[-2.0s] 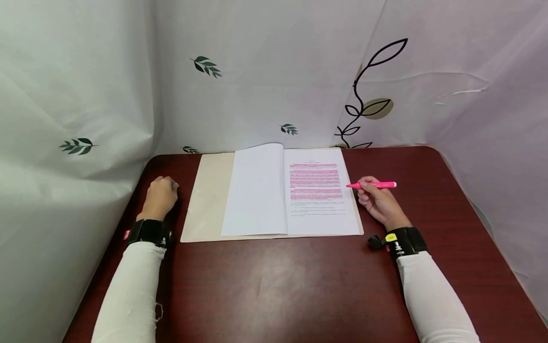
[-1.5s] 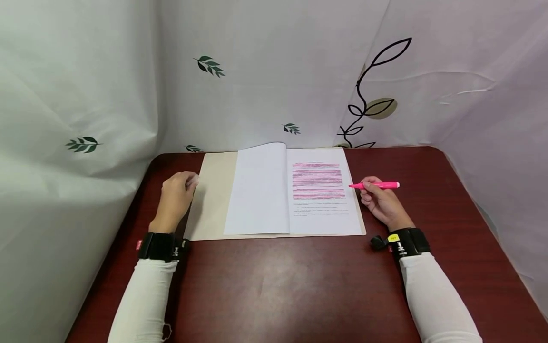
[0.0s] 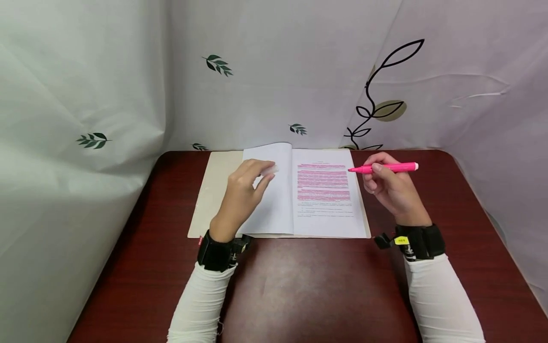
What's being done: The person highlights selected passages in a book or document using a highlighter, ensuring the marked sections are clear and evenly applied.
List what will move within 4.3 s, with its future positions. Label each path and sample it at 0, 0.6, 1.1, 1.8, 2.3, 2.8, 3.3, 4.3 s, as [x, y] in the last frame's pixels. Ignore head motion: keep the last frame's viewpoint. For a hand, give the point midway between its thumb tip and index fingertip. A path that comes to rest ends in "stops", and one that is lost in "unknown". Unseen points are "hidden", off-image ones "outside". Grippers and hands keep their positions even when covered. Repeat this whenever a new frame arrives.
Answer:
pink highlighter: [385, 168] [373, 171] [359, 178] [352, 181] [350, 182] [349, 181] [351, 184] [350, 169]
clear highlighter cap: [271, 171] [298, 176] [309, 184] [316, 186] [316, 187] [317, 187] [320, 190] [318, 185]
left hand: [270, 169] [298, 177] [309, 184] [314, 186] [315, 186] stops
right hand: [370, 166] [356, 169] [338, 177] [329, 182] [328, 182] [326, 183] [323, 187] [331, 175]

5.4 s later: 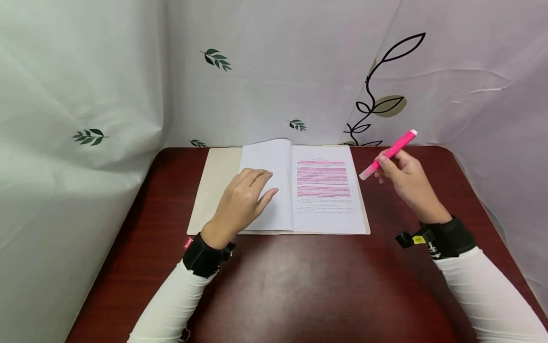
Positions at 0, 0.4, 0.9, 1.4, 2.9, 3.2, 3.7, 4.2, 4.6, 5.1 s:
pink highlighter: [391, 152] [394, 159] [395, 165] [390, 175] [385, 179] [384, 180] [384, 174] stops
clear highlighter cap: [366, 174] [378, 180] [389, 186] [393, 194] [391, 198] [391, 198] [391, 198] hidden hidden hidden
left hand: [269, 182] [247, 186] [229, 182] [227, 184] [212, 188] [211, 188] [207, 187] [203, 188] [199, 187] [198, 189]
right hand: [377, 159] [385, 165] [391, 171] [388, 181] [385, 186] [387, 185] [382, 171] [364, 175] [362, 179] [358, 183]

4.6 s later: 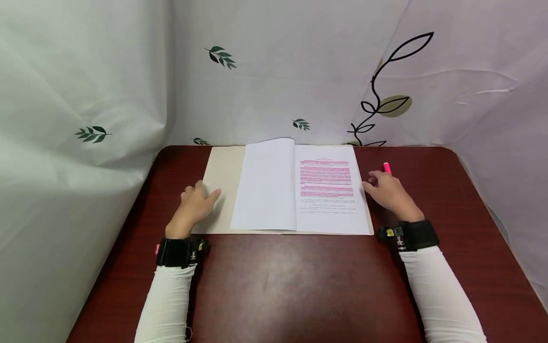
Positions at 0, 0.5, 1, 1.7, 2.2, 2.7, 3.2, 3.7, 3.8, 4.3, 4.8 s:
left hand: [202, 186] [201, 188] [196, 187] [190, 184] [186, 181] [190, 178] [194, 175] [198, 173] [200, 174] [211, 176] [223, 175]

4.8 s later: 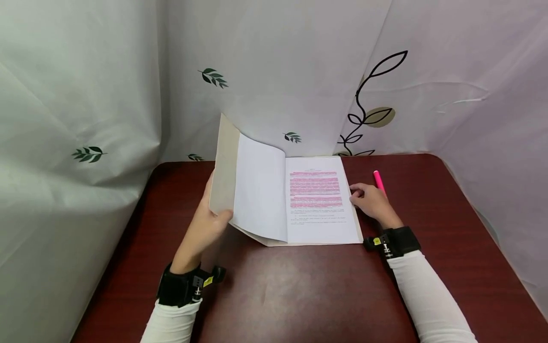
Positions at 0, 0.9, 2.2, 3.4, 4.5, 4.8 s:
beige folder with printed pages: [283, 192] [292, 192] [304, 191] [310, 192] [309, 198] [309, 198]
left hand: [218, 188] [240, 189] [285, 195] [332, 216] [339, 230] [337, 231]

